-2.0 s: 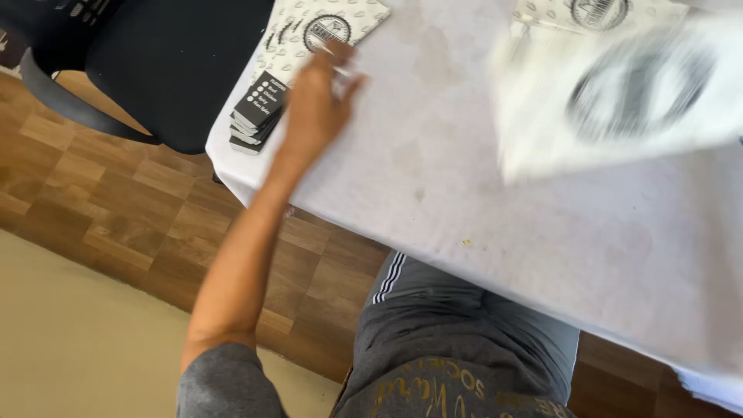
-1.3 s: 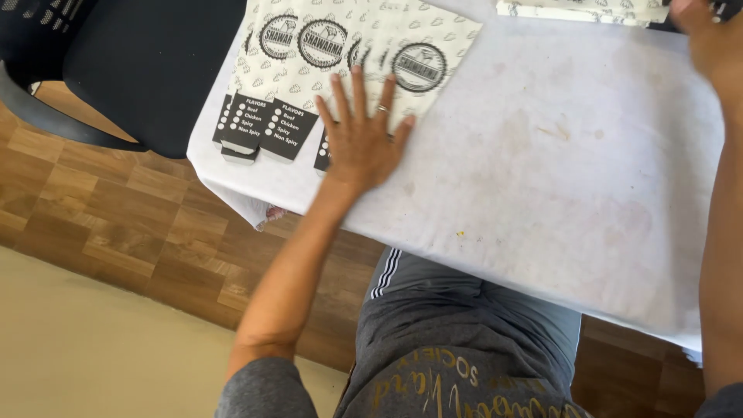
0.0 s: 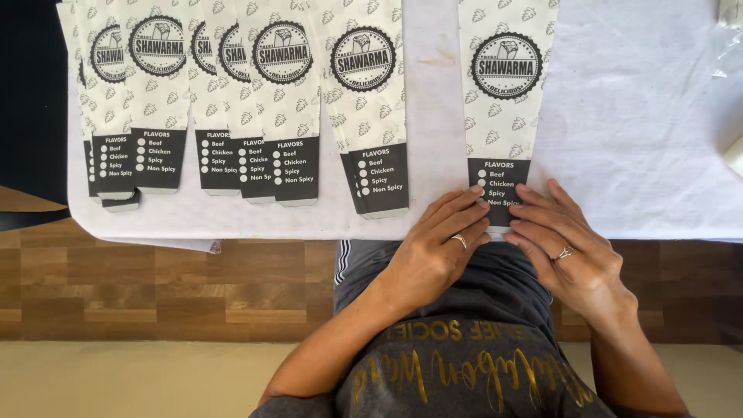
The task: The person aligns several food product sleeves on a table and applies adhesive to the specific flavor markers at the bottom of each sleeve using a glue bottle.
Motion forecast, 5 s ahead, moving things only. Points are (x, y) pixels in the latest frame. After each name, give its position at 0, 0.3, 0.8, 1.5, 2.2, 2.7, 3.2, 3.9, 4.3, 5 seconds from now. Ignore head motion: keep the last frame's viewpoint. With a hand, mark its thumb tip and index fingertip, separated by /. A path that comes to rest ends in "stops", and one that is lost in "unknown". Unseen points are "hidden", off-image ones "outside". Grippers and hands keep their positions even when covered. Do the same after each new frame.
shawarma paper sleeve 1: (504, 102) (504, 102) (503, 103) (564, 90) (624, 85) stops
shawarma paper sleeve 2: (367, 98) (367, 98) (367, 98) (426, 96) (510, 102) (512, 104) (515, 101) (545, 91) stops
shawarma paper sleeve 3: hidden hidden hidden (361, 94) (361, 94) (361, 94) (361, 94) (361, 94) (361, 93) (478, 88)
left hand: (492, 234)/(489, 221) (493, 229)/(491, 221) (482, 215)/(492, 209) (443, 210)/(464, 163) (503, 232)/(502, 214) (503, 218)/(504, 214) (491, 216)/(511, 197) (531, 208)/(554, 178) (388, 196)/(404, 144) (489, 203)/(490, 184)
right hand: (506, 237)/(510, 225) (513, 227)/(515, 227) (516, 217)/(521, 215) (550, 215)/(547, 189) (517, 235)/(522, 218) (519, 219)/(529, 220) (547, 215)/(543, 211) (603, 206)/(606, 188) (554, 210)/(556, 189) (537, 211)/(537, 191)

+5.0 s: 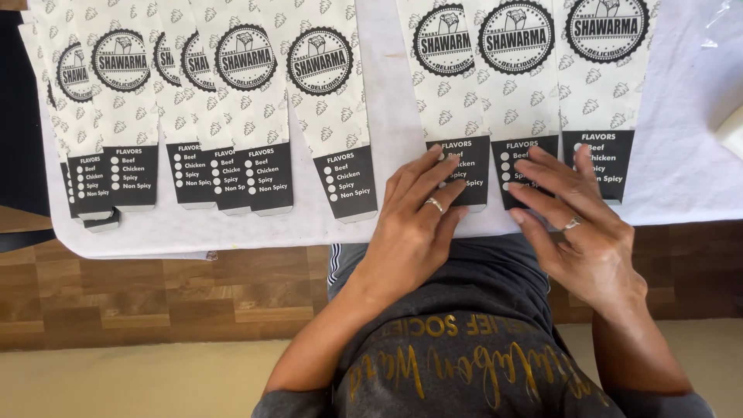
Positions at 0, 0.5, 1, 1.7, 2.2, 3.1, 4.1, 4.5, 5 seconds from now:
shawarma paper sleeve 4: (329, 98) (329, 98) (329, 98) (329, 98) (324, 101) (384, 96) stops
shawarma paper sleeve 5: (253, 93) (253, 93) (253, 93) (253, 93) (253, 93) (253, 93) (253, 93) (287, 102) (339, 104)
left hand: (465, 203)/(465, 183) (465, 215)/(464, 197) (457, 198)/(463, 189) (452, 209)/(478, 185) (361, 203)/(373, 161) (404, 219)/(401, 200) (381, 208)/(397, 188) (312, 202)/(325, 150) (357, 197)/(351, 174)
right hand: (515, 209)/(513, 189) (483, 218)/(484, 207) (479, 200)/(483, 198) (520, 209)/(527, 180) (474, 210)/(474, 191) (418, 224)/(416, 207) (419, 204)/(420, 208) (428, 206)/(407, 202) (432, 207)/(407, 202)

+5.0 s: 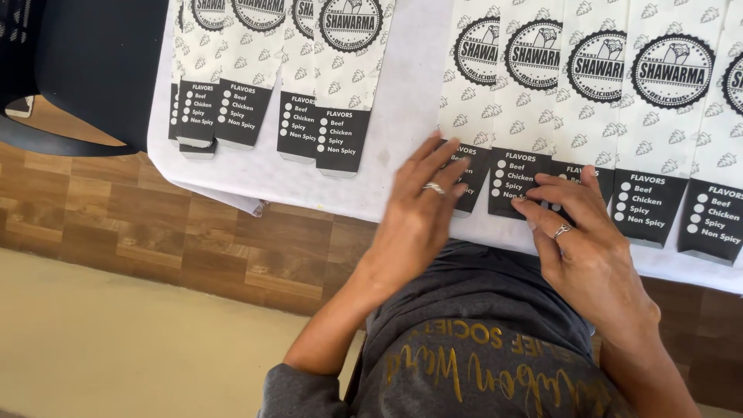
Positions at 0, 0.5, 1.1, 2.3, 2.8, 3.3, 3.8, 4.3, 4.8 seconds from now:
shawarma paper sleeve 6: (347, 60) (347, 60) (347, 60) (425, 77) (427, 71) (421, 77) (426, 78) stops
shawarma paper sleeve 7: (301, 49) (301, 49) (301, 49) (301, 49) (301, 49) (301, 49) (301, 49) (310, 52) (369, 62)
left hand: (462, 188)/(469, 164) (452, 209)/(452, 181) (452, 196)/(452, 183) (415, 178)/(432, 151) (394, 194)/(398, 171) (387, 189)/(393, 175) (397, 175)/(396, 166) (328, 162)/(343, 124) (365, 172)/(377, 131)
right hand: (535, 217)/(514, 205) (461, 217)/(466, 203) (461, 195)/(471, 200) (474, 196)/(466, 195) (425, 196)/(427, 188) (409, 190)/(411, 187) (412, 179)/(416, 182) (415, 184)/(402, 174) (417, 186)/(402, 176)

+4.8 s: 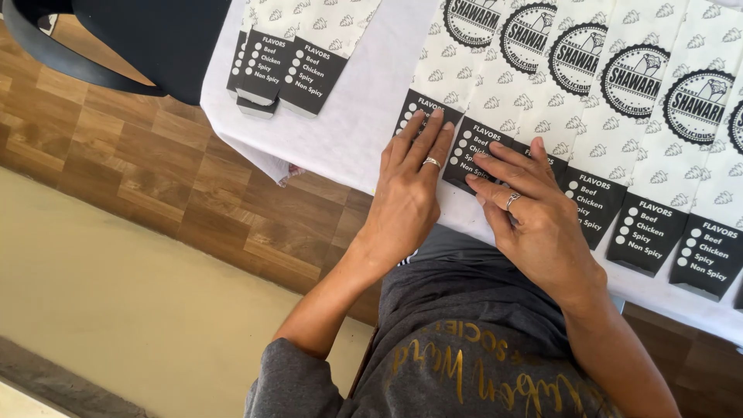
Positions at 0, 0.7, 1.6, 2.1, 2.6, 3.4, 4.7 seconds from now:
shawarma paper sleeve 7: (457, 53) (433, 60) (431, 63) (427, 70) stops
shawarma paper sleeve 8: (337, 21) (337, 21) (337, 21) (395, 37) (388, 39) (375, 42) (367, 62)
left hand: (424, 167)/(448, 128) (399, 173)/(404, 146) (373, 145)/(394, 129) (381, 135)/(392, 105) (360, 155)/(364, 128) (349, 137)/(354, 129) (268, 64)/(266, 58)
right hand: (478, 192)/(466, 179) (410, 176)/(417, 172) (421, 165)/(425, 169) (424, 167)/(419, 151) (394, 154)/(388, 143) (363, 144)/(372, 146) (370, 147)/(374, 151)

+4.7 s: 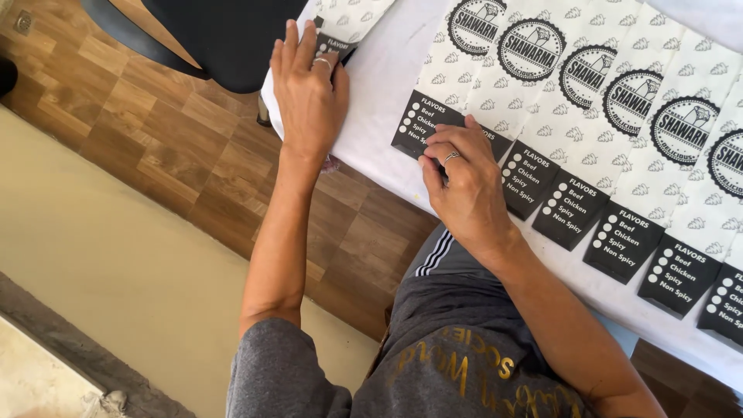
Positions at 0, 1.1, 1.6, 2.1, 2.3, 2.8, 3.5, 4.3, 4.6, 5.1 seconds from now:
shawarma paper sleeve 9: (346, 19) (401, 44) (398, 44) (397, 57) (397, 62) (412, 29) stops
left hand: (333, 63)/(332, 57) (362, 141)/(367, 119) (350, 126)/(357, 117) (360, 128)/(354, 115) (343, 120)/(354, 109) (323, 156)/(327, 135) (680, 311)/(721, 320) (724, 362)/outside (707, 364)/outside (710, 364)/outside
right hand: (424, 154)/(428, 158) (376, 147)/(381, 133) (363, 136)/(370, 133) (370, 132)/(375, 133) (370, 133)/(376, 130) (378, 176)/(369, 165) outside outside outside outside

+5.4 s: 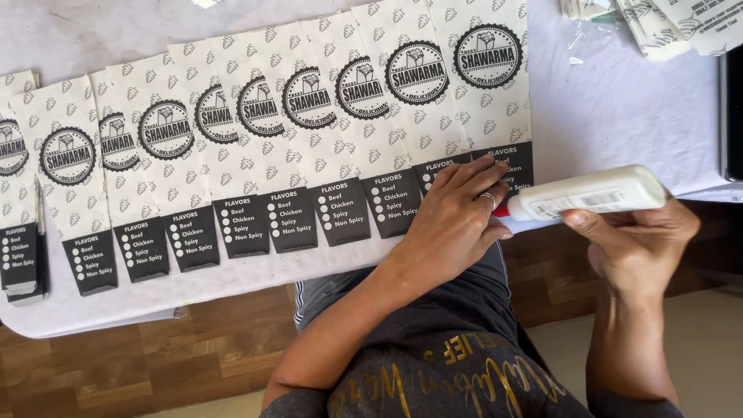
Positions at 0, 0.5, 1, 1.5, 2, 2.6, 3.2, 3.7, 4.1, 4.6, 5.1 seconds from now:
white glue bottle with red tip: (590, 195) (650, 200) (631, 193) (619, 189) (654, 181) (542, 194) (568, 195) (573, 192) (525, 196) (593, 189) (487, 199)
left hand: (507, 234)/(505, 189) (506, 202)/(504, 190) (493, 199)/(504, 187) (494, 198)/(507, 186) (475, 194)/(498, 185) (452, 239)/(447, 202) (449, 214)/(448, 199) (427, 210)/(447, 196) (427, 212)/(447, 198) (388, 208)/(408, 202) (400, 248)/(394, 209)
right hand: (570, 211)/(596, 194) (629, 214)/(671, 187) (609, 205)/(638, 187) (603, 202)/(628, 187) (643, 195)/(666, 160) (526, 212)/(552, 192) (549, 210)/(575, 194) (554, 205)/(579, 200) (511, 213)/(534, 198) (578, 204)/(608, 174) (472, 217)/(492, 190)

